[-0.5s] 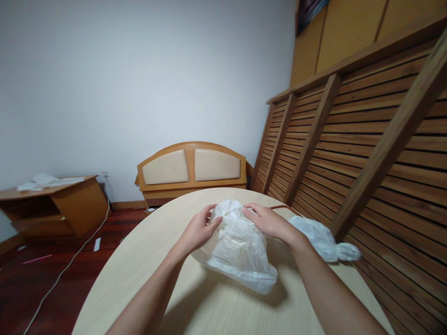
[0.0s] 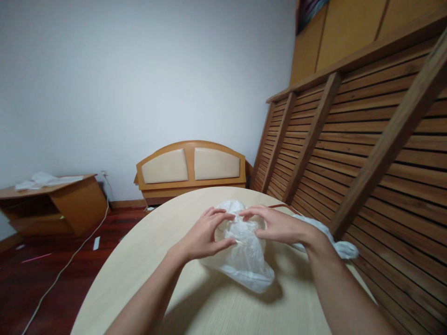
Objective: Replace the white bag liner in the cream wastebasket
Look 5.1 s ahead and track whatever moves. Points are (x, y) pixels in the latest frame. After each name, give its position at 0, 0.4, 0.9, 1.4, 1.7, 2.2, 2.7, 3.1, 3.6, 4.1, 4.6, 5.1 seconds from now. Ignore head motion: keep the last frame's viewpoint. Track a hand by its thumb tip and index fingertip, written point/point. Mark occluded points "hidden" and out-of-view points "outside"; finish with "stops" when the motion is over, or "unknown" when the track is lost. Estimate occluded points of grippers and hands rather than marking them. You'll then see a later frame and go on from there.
white plastic bag liner: (239, 248) (240, 235) (239, 240) (241, 239) (237, 241) (231, 243) (228, 244) (226, 245) (228, 252) (226, 253) (225, 251) (222, 246)
cream wastebasket: (236, 248) (237, 245) (236, 246) (238, 245) (236, 245) (234, 246) (232, 244) (231, 245) (230, 249) (228, 249) (227, 249) (224, 248)
left hand: (235, 243)/(236, 221) (228, 233)/(225, 234) (235, 247)/(233, 246) (232, 235)/(234, 227) (230, 234)/(229, 234) (223, 219)/(224, 222) (210, 217)/(210, 218) (217, 221)/(219, 219) (215, 247)/(220, 244) (214, 254)/(222, 249) (210, 249)/(219, 243) (210, 250)/(220, 240)
right hand: (256, 232)/(239, 218) (265, 219)/(258, 218) (253, 233)/(245, 219) (260, 243)/(256, 245) (239, 232)/(240, 224) (232, 250)/(227, 230) (245, 242)/(236, 241) (234, 241)/(234, 234) (248, 237)/(239, 235) (243, 248)/(243, 243) (241, 248)/(248, 245) (240, 246)/(240, 243)

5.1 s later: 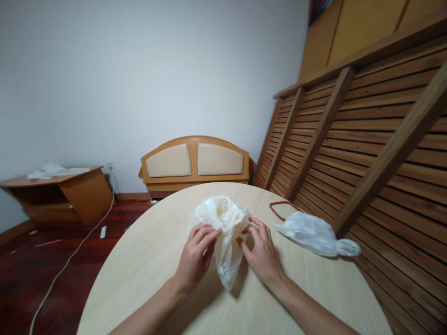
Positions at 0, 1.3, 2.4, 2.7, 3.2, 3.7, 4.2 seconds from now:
left hand: (214, 239)/(223, 231) (220, 247)/(229, 241) (208, 240)/(210, 231) (220, 255)/(224, 258) (200, 227)/(198, 216) (208, 238)/(205, 216) (201, 233)/(201, 217)
right hand: (242, 238)/(243, 235) (235, 254)/(234, 231) (240, 243)/(237, 224) (242, 241)/(235, 229) (236, 249)/(228, 231) (247, 240)/(241, 229) (249, 235)/(244, 224)

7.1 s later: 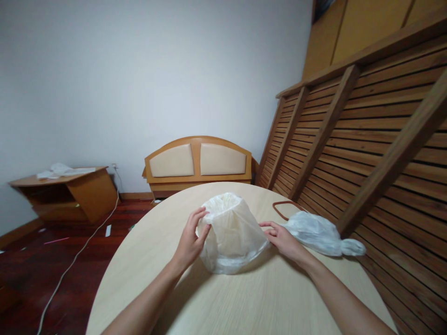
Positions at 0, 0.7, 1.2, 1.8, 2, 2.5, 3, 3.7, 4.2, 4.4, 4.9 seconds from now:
white plastic bag liner: (232, 234) (241, 241) (243, 245) (241, 246) (243, 251) (241, 252) (243, 253) (243, 256) (243, 256) (245, 259) (242, 256)
cream wastebasket: (230, 235) (239, 242) (238, 244) (238, 246) (240, 251) (239, 252) (241, 252) (240, 252) (241, 254) (241, 254) (238, 249)
left hand: (208, 224)/(209, 214) (219, 239)/(225, 229) (220, 240)/(225, 228) (218, 207)/(216, 199) (226, 210)/(224, 213) (221, 212)/(226, 211) (224, 214)/(226, 216) (231, 216)/(231, 214) (223, 216)/(226, 218) (226, 217)/(228, 220) (220, 213)/(222, 216)
right hand: (260, 232)/(258, 227) (253, 201)/(251, 201) (247, 214)/(242, 211) (241, 205)/(240, 198) (241, 210)/(239, 201) (252, 215)/(249, 209) (257, 214)/(259, 225) (247, 214)/(241, 215) (250, 223)/(241, 203) (245, 220)/(239, 216) (236, 220)/(235, 214)

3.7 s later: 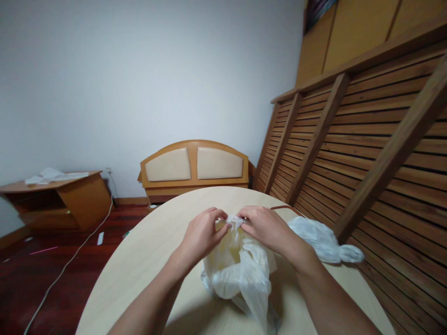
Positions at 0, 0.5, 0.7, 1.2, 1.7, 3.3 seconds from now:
white plastic bag liner: (240, 268) (240, 269) (242, 272) (239, 269) (238, 257) (240, 272)
cream wastebasket: (237, 264) (238, 266) (238, 267) (235, 260) (234, 251) (238, 261)
left hand: (228, 225)/(227, 223) (220, 226)/(222, 228) (222, 226)/(224, 229) (215, 221)/(218, 225) (214, 214)/(214, 218) (224, 220)/(225, 223)
right hand: (243, 223)/(237, 224) (247, 232)/(237, 211) (242, 229)/(235, 225) (233, 229)/(231, 223) (210, 281)/(227, 261) (232, 256)/(232, 259)

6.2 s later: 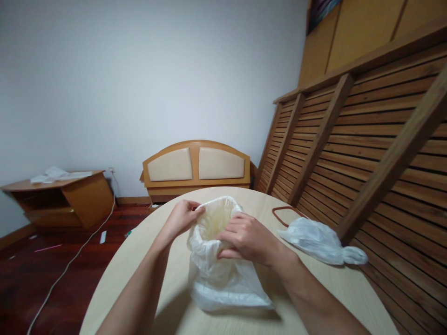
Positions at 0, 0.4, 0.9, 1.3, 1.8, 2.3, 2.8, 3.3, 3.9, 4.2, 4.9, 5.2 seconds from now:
white plastic bag liner: (220, 259) (218, 257) (218, 260) (222, 266) (228, 263) (231, 261) (232, 257) (234, 254) (236, 254) (235, 253) (230, 252) (234, 248)
cream wastebasket: (217, 249) (214, 251) (214, 254) (218, 259) (224, 257) (228, 254) (229, 251) (229, 247) (231, 247) stops
left hand: (207, 209)/(203, 219) (207, 213)/(201, 223) (210, 214)/(204, 224) (212, 219)/(209, 224) (235, 240)/(235, 229) (230, 245)/(231, 244) (229, 242)/(230, 242) (226, 242)/(231, 241) (232, 241)/(231, 235) (226, 240)/(229, 240) (234, 244)/(232, 239) (227, 242)/(226, 238)
right hand: (216, 255)/(220, 243) (227, 259)/(224, 235) (239, 256)/(230, 237) (237, 253)/(234, 248) (239, 246)/(239, 242) (241, 241)/(240, 240) (243, 244)/(238, 236) (247, 245)/(241, 229) (243, 238)/(241, 237) (247, 224)/(241, 219) (240, 237)/(243, 232) (248, 241)/(246, 233)

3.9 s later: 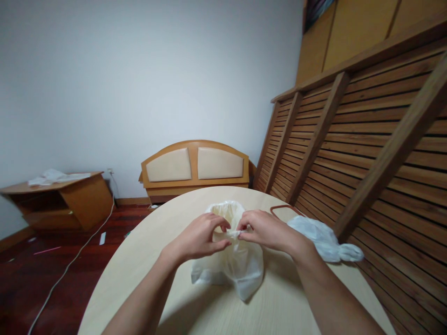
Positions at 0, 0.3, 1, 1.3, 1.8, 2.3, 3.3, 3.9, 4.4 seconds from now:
left hand: (228, 240)/(228, 234) (222, 239)/(225, 240) (230, 243)/(228, 238) (223, 241)/(222, 238) (222, 241)/(226, 234) (223, 231)/(224, 233) (226, 240)/(224, 238) (234, 237)/(232, 231) (230, 238)/(230, 233)
right hand: (239, 237)/(237, 236) (243, 223)/(238, 218) (237, 236)/(239, 231) (245, 240)/(242, 232) (243, 244)/(237, 234) (238, 242)/(234, 234) (240, 235)/(237, 230) (236, 241)/(235, 235) (236, 243)/(234, 235)

